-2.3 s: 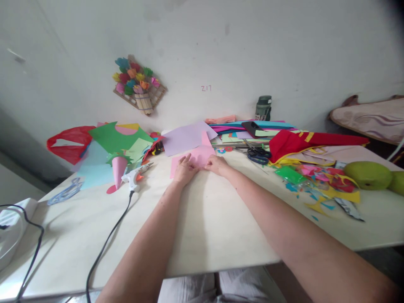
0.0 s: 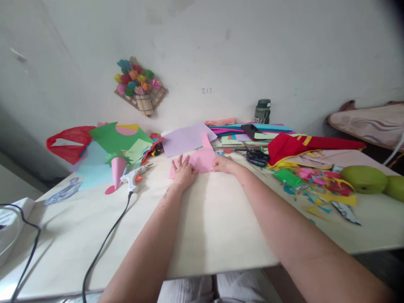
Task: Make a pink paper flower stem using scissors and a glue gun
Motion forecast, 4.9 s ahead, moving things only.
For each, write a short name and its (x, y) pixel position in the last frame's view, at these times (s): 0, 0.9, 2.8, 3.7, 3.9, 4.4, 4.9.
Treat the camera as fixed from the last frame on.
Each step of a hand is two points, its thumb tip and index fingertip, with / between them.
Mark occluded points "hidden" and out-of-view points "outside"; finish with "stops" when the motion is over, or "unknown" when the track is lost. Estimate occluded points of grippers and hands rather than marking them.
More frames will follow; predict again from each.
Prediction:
left hand: (197, 171)/(194, 173) (198, 170)/(193, 174) (212, 170)/(207, 171) stops
right hand: (210, 170)/(216, 172) (219, 171)/(219, 169) unknown

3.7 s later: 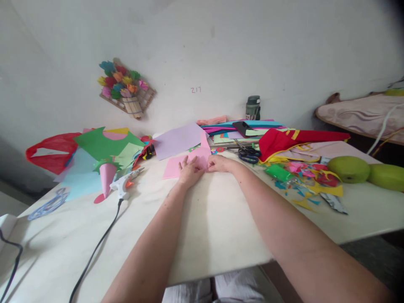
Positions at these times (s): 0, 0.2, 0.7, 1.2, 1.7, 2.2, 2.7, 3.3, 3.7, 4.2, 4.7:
pink paper sheet: (191, 158) (192, 158) (192, 159) (192, 159) (194, 159) (189, 158) (190, 159) (189, 160) (188, 160) (185, 163) (184, 163)
left hand: (204, 171)/(201, 173) (206, 171)/(202, 172) (204, 171)/(201, 173) (205, 171)/(201, 173) (204, 171)/(200, 174) (199, 169)/(196, 172) (201, 170)/(194, 172) (201, 170)/(191, 170) (201, 169)/(192, 171) (177, 178)/(175, 176) (178, 178)/(175, 178)
right hand: (209, 172)/(210, 171) (210, 171)/(211, 171) (208, 172)/(208, 170) (208, 173)/(210, 171) (214, 172)/(216, 171) (209, 168)/(211, 167) (210, 169)/(213, 169) (211, 168)/(215, 162) (195, 160)/(195, 160) (191, 173)/(191, 173) (186, 175)/(191, 175)

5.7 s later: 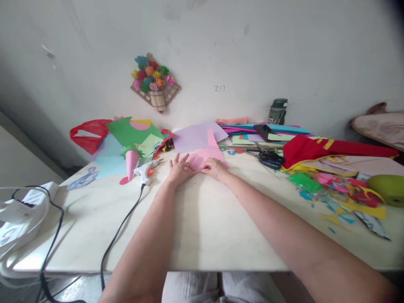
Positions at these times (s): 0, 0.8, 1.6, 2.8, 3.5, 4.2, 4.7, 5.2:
left hand: (197, 173)/(194, 172) (197, 172)/(192, 173) (196, 173)/(188, 159) (195, 172)/(189, 171) (183, 178)/(180, 173) (185, 173)/(183, 172) stops
right hand: (201, 171)/(202, 170) (202, 170)/(207, 171) (202, 170)/(206, 171) (203, 170)/(206, 166) (193, 173)/(192, 173) (191, 170)/(192, 170) stops

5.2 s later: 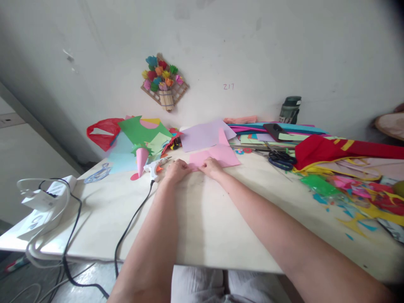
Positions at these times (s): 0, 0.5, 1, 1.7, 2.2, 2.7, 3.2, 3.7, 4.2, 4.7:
left hand: (191, 169)/(188, 170) (190, 168)/(188, 171) (190, 168)/(188, 171) (188, 165)/(183, 159) (196, 168)/(189, 158) (191, 167)/(185, 160) (207, 174)/(208, 172) (213, 177)/(203, 167) (203, 166)/(200, 161) (208, 171)/(207, 164)
right hand: (199, 167)/(202, 169) (198, 167)/(203, 167) (205, 166)/(204, 167) (199, 167)/(202, 164) (200, 167)/(202, 164) (206, 166)/(200, 164) (204, 167)/(203, 163) (206, 166)/(209, 159) (204, 167)/(204, 158) unknown

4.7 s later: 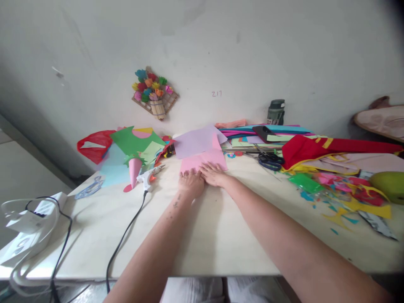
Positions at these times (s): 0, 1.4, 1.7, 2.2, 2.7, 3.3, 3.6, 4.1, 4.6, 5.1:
left hand: (201, 177)/(200, 170) (191, 176)/(186, 177) (188, 169)/(182, 165) (196, 171)/(194, 169) (205, 175)/(201, 176) (198, 174)/(194, 172) (190, 169)/(181, 164) (189, 172)/(185, 169) (193, 172)/(185, 165) (189, 179)/(190, 178)

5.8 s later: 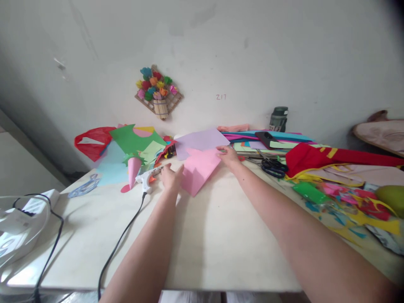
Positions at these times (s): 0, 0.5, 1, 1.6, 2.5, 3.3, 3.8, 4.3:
pink paper sheet: (199, 167) (205, 157) (206, 157) (199, 152) (197, 158) (167, 147) (145, 138) (170, 145)
white hot glue gun: (145, 178) (145, 178) (145, 178) (145, 178) (145, 178) (147, 178) (154, 172) (214, 149)
left hand: (182, 165)/(172, 165) (186, 163)/(189, 171) unknown
right hand: (217, 154)/(216, 148) (225, 151)/(226, 146) (221, 154)/(223, 149) (217, 160)/(218, 150) (219, 158)/(222, 142) (147, 186)/(151, 180) (157, 185)/(157, 172) (211, 160)/(213, 156)

